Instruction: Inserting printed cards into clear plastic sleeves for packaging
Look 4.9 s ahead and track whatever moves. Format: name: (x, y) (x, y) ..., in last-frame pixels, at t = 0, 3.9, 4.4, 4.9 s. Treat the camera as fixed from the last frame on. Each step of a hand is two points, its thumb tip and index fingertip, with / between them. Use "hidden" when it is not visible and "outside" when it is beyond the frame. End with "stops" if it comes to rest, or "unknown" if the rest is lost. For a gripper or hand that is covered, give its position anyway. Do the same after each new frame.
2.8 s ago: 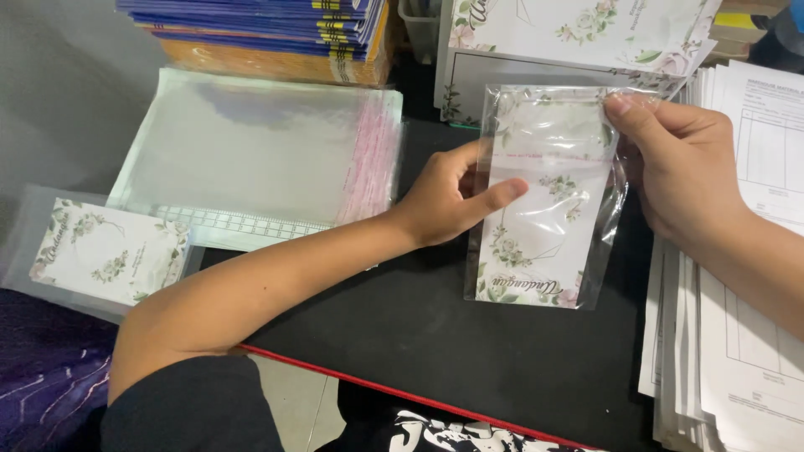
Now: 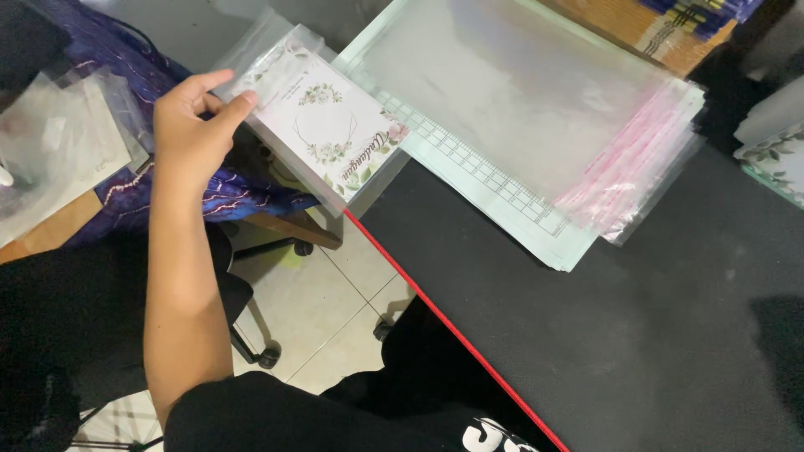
left hand: (249, 92)/(234, 75) (410, 144)/(418, 120) (467, 163)/(484, 132) outside

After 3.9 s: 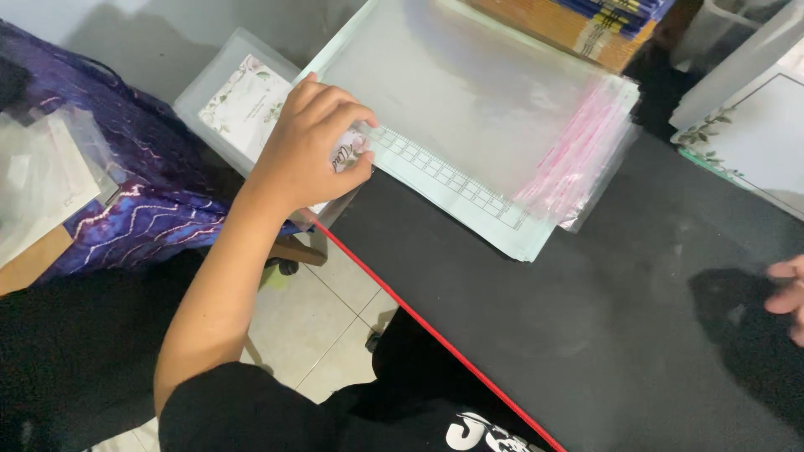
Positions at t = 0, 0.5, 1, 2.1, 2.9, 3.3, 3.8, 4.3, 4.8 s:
floral invitation card: hidden outside outside outside outside outside (788, 145) (712, 216) (696, 235)
left hand: (369, 150)/(373, 127) (419, 163)/(430, 133) outside outside outside/(781, 441) outside/(778, 439) outside/(778, 443) outside/(786, 442) (757, 291)/outside
right hand: (797, 311)/(763, 310) (767, 273)/(741, 275) (736, 320)/(771, 345) outside outside outside outside outside (761, 312)/(786, 275)

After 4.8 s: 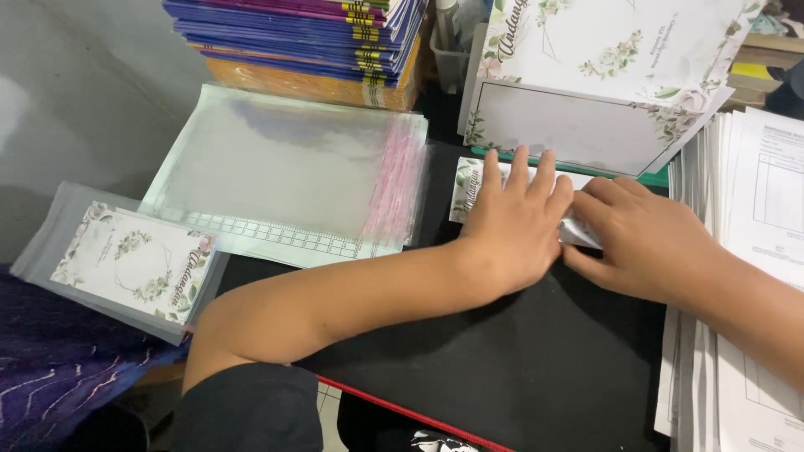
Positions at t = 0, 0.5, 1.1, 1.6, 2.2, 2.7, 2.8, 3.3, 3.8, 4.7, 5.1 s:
floral invitation card: (546, 201) (545, 203) (544, 204) (538, 203) (539, 214) stops
left hand: (558, 235)/(566, 177) (560, 231)/(556, 175) (550, 261)/(559, 193) (524, 230)/(531, 259) (558, 234)/(538, 227) (538, 143)/(508, 173) (538, 138)/(503, 161) (566, 229)/(546, 232) (564, 228)/(538, 231) (572, 181)/(534, 196) (575, 216)/(548, 218)
right hand: (566, 250)/(571, 216) (543, 280)/(606, 265) (546, 272)/(587, 266) (571, 260)/(607, 267) (582, 240)/(613, 267) (562, 262)/(559, 267) (552, 241)/(585, 264) (572, 249)/(599, 260) (570, 247)/(600, 263) (577, 266)/(594, 280) (586, 257)/(603, 269)

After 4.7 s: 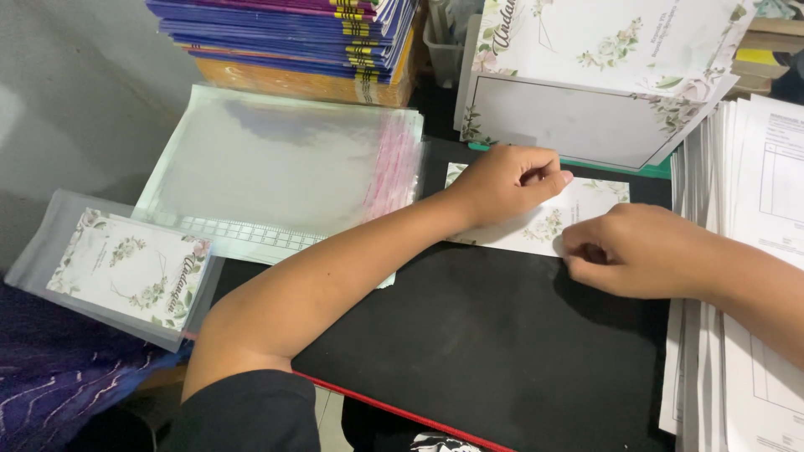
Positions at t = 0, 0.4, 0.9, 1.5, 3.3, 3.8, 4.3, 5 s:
floral invitation card: (535, 212) (536, 212) (537, 212) (538, 213) (549, 210) (547, 210) (555, 217) (547, 211)
left hand: (570, 177)/(532, 193) (574, 212)/(547, 215) (571, 214)/(546, 219) (572, 216)/(548, 219) (36, 179)/(29, 189) unknown
right hand: (578, 263)/(594, 277) (586, 254)/(604, 266) (568, 255)/(598, 268) (570, 249)/(605, 271) (589, 252)/(592, 261) (584, 252)/(591, 261) (563, 267)/(615, 271) (575, 249)/(594, 263)

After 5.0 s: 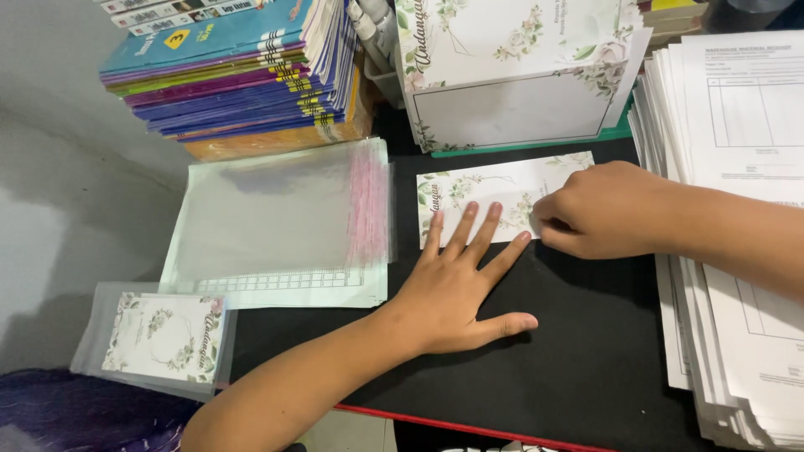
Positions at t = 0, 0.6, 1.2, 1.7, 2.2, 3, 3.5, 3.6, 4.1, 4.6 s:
clear plastic sleeve: hidden hidden hidden hidden hidden (280, 220) (369, 215) (407, 233) (468, 292) (465, 256)
left hand: (535, 325)/(531, 234) (497, 270)/(486, 202) (498, 283)/(491, 220) (523, 331)/(531, 252) (499, 296)/(500, 241) (316, 238)/(334, 226) (401, 190)/(386, 198) (423, 213)/(418, 217) (474, 244)/(497, 265) (457, 218)/(453, 235)
right hand: (546, 230)/(570, 239) (539, 229)/(566, 231) (526, 279)/(496, 193) (529, 277)/(492, 194) (528, 248)/(496, 196) (525, 245)/(497, 207) (525, 243)/(508, 207) (523, 241)/(505, 195) (519, 224)/(511, 241) (529, 173)/(504, 174)

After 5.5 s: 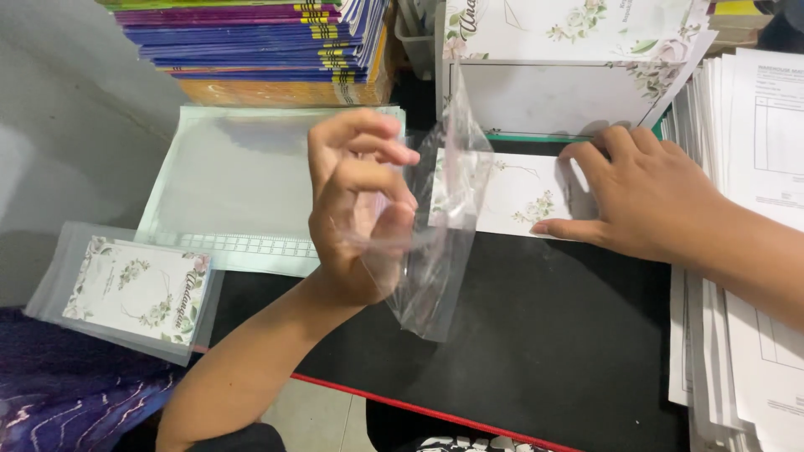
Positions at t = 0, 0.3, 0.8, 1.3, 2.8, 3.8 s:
floral invitation card: (528, 197) (529, 208) (536, 208) (542, 109) (516, 206) (531, 199)
clear plastic sleeve: (433, 213) (387, 172) (317, 175) (433, 244) (297, 181) (306, 185)
left hand: (399, 198)/(406, 200) (345, 115)/(364, 138) (241, 107)/(274, 126) (482, 234)/(459, 226) (380, 188)/(352, 174) (380, 172)/(379, 180)
right hand: (541, 232)/(572, 156) (543, 242)/(586, 169) (545, 226)/(573, 189) (596, 124)/(614, 68) (556, 171)/(539, 161) (575, 158)/(551, 160)

